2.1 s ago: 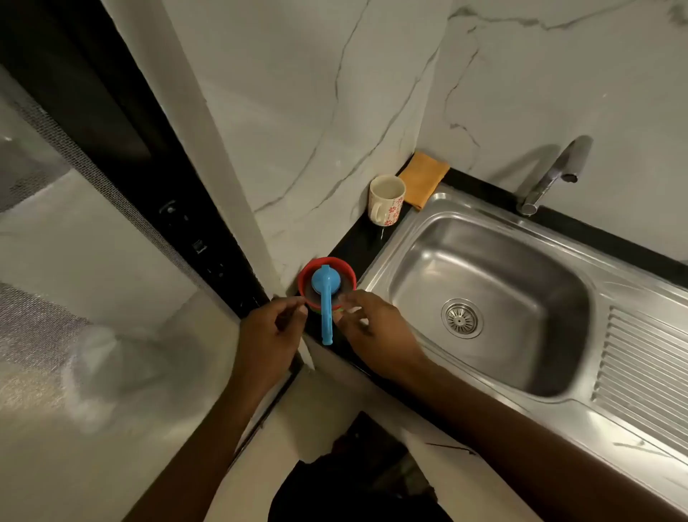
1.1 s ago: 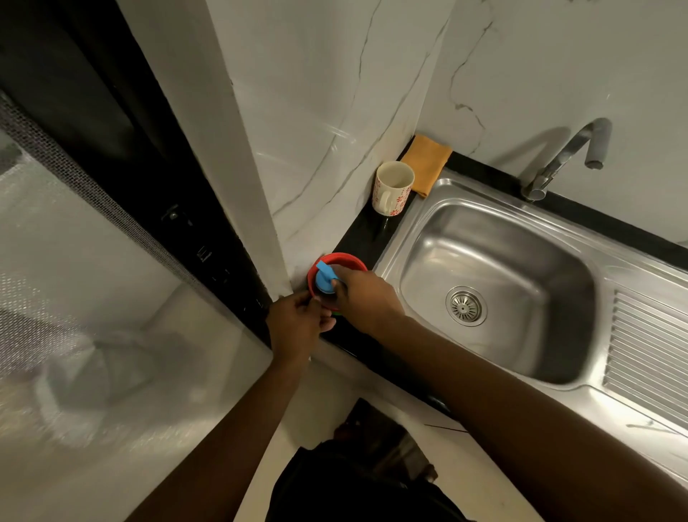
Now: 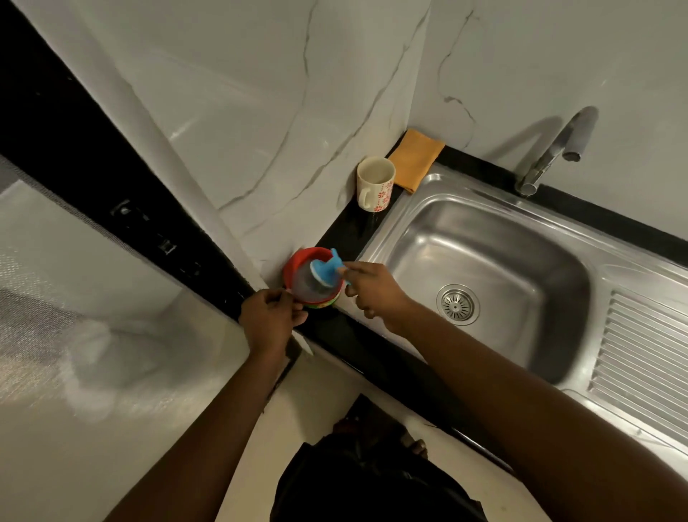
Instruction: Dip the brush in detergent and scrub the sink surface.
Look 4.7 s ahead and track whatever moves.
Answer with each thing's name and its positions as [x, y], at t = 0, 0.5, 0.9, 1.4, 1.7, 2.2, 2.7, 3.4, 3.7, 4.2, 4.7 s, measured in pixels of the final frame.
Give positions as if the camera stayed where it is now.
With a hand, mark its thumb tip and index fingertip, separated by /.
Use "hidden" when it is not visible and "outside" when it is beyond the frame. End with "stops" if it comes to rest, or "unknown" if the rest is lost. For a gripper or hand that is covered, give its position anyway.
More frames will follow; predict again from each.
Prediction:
blue scrub brush: [329, 270] [391, 297] [368, 270] [379, 257] [365, 289] [372, 294] [422, 325] [433, 333] [570, 413] [518, 382] [525, 382]
left hand: [288, 296]/[291, 300] [322, 316]/[328, 320] [347, 314]/[351, 325] [350, 313]/[354, 322] [352, 309]/[356, 318] [354, 303]/[359, 312] [373, 306]/[376, 315] [413, 317]/[417, 328] [428, 318]/[431, 331] [466, 338]/[466, 351] [498, 357]/[496, 370]
right hand: [345, 264]/[337, 266] [406, 301]/[399, 292] [375, 275]/[375, 252] [380, 261]/[382, 240] [365, 293]/[368, 275] [369, 298]/[369, 291] [419, 330]/[416, 316] [433, 339]/[438, 321] [566, 416]/[575, 403] [519, 389]/[529, 369] [525, 391]/[540, 368]

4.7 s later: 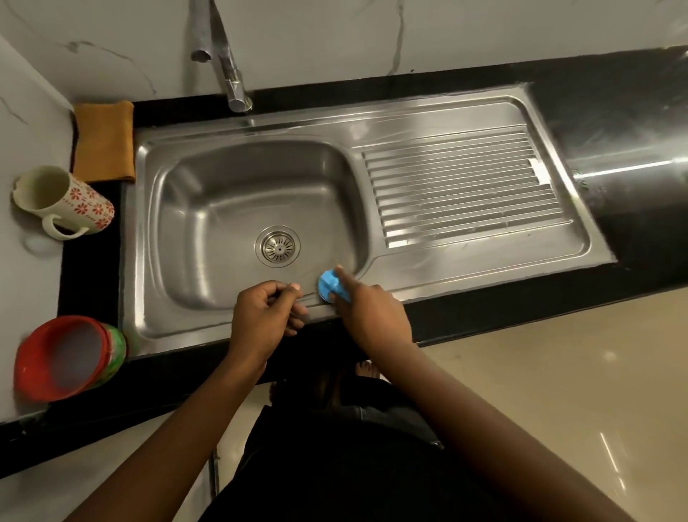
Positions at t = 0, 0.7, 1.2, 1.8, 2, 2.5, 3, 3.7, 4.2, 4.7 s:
blue scrub brush: [332, 286] [284, 294] [311, 285] [456, 250] [376, 272] [423, 244] [546, 227] [558, 255] [564, 257] [509, 266]
left hand: [295, 286]/[302, 297] [262, 281]/[270, 290] [271, 281]/[279, 289] [333, 280]/[338, 289] [350, 275]/[354, 282] [367, 271]/[373, 280] [377, 262]/[381, 271] [404, 262]/[407, 271] [421, 267]/[424, 277] [445, 267]/[447, 276]
right hand: [336, 293]/[339, 263] [295, 298]/[290, 271] [313, 292]/[318, 265] [455, 258]/[463, 246] [383, 280]/[383, 249] [423, 251]/[431, 232] [545, 233]/[547, 224] [561, 262]/[565, 249] [571, 264]/[577, 246] [513, 273]/[523, 247]

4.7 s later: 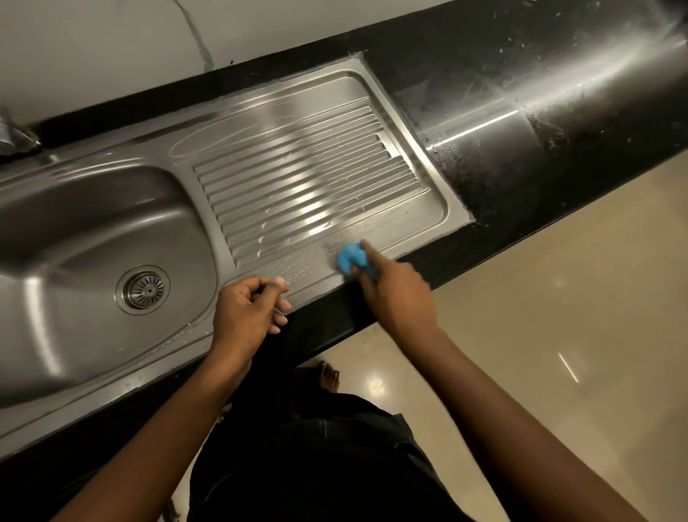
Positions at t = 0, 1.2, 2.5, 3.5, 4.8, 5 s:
blue scrub brush: [354, 258] [348, 243] [437, 210] [413, 151] [405, 186] [310, 220]
left hand: [280, 280]/[288, 288] [286, 265]/[293, 273] [295, 268]/[303, 276] [308, 245]/[315, 254] [229, 282]/[240, 293] [219, 284]/[232, 292]
right hand: [357, 266]/[364, 233] [352, 247]/[357, 218] [443, 222]/[451, 188] [418, 161]/[422, 133] [404, 194]/[408, 182] [311, 232]/[313, 217]

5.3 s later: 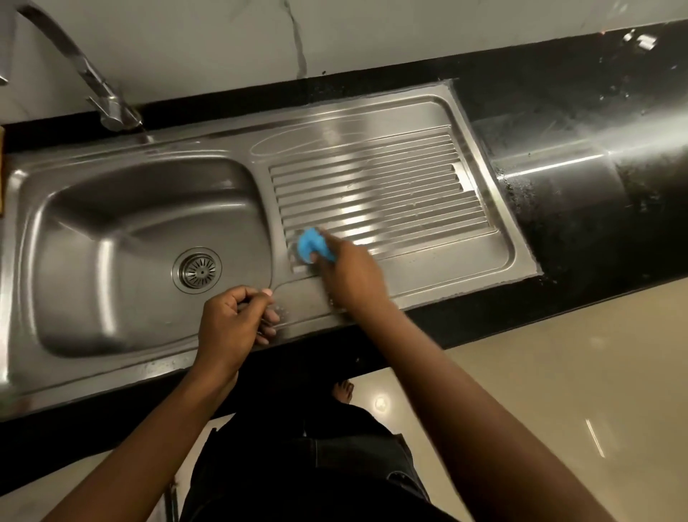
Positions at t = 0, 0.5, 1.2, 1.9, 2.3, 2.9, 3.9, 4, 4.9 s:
blue scrub brush: [314, 245] [352, 232] [397, 225] [380, 245] [294, 268] [255, 315] [106, 306] [41, 321] outside
left hand: [267, 293]/[273, 302] [271, 277]/[277, 286] [281, 278]/[287, 287] [206, 307]/[214, 315] [195, 313]/[204, 322] [172, 312]/[182, 318] [58, 369]/[70, 376] [33, 393]/[46, 401] outside
right hand: [313, 255]/[318, 229] [357, 246]/[360, 221] [394, 233]/[404, 211] [377, 255]/[388, 236] [287, 279]/[302, 257] [257, 327]/[266, 288] [100, 314]/[109, 319] [35, 325]/[48, 333] outside

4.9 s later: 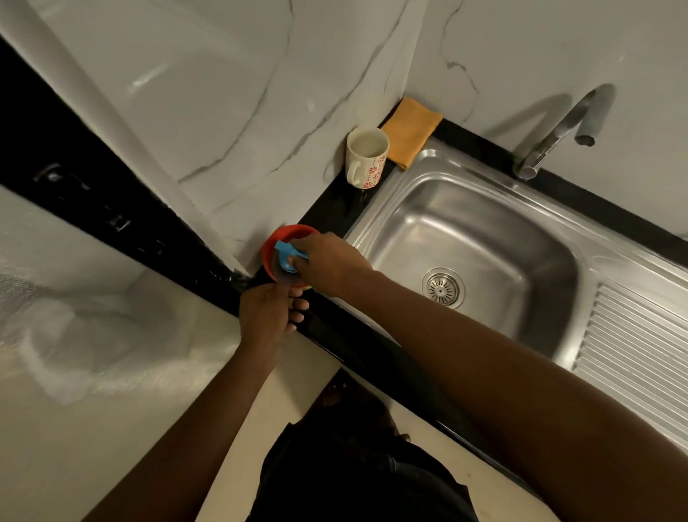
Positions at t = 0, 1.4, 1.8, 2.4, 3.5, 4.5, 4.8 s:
blue scrub brush: [288, 255] [548, 294] [671, 369] outside outside [633, 317] outside
left hand: [292, 287]/[299, 296] [459, 307]/[465, 323] [596, 367]/[599, 388] [644, 391]/[640, 411] [638, 384]/[634, 402] [642, 367]/[641, 386] [642, 369]/[639, 387]
right hand: [291, 254]/[294, 247] [561, 297]/[548, 310] [673, 370]/[660, 370] outside outside [632, 326]/[643, 308] outside

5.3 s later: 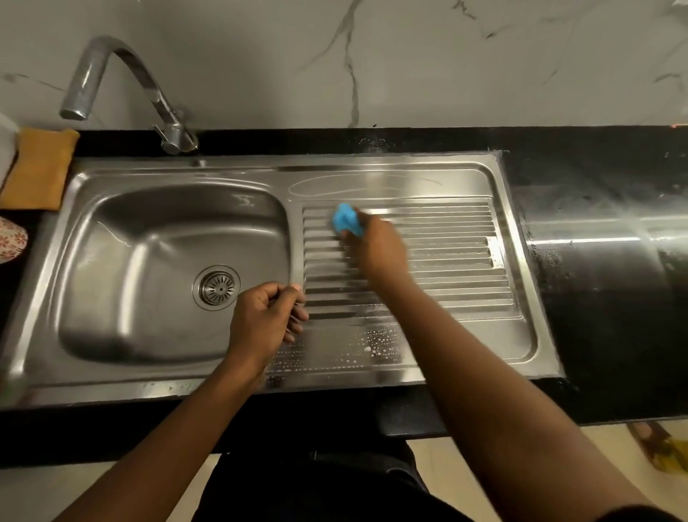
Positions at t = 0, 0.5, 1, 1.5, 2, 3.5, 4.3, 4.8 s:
blue scrub brush: [347, 220] [329, 223] [454, 226] [423, 258] [302, 288] [353, 280] [491, 168] [512, 235]
left hand: [295, 286]/[303, 302] [293, 287]/[302, 301] [282, 290]/[291, 305] [269, 294]/[276, 312] [267, 298]/[274, 314] [333, 289]/[342, 302] [372, 271]/[380, 285] [392, 266]/[399, 282]
right hand: [342, 231]/[350, 214] [329, 231]/[331, 231] [441, 235]/[450, 236] [413, 266]/[423, 262] [299, 299]/[311, 272] [353, 289]/[365, 261] [489, 178]/[498, 167] [510, 242]/[527, 224]

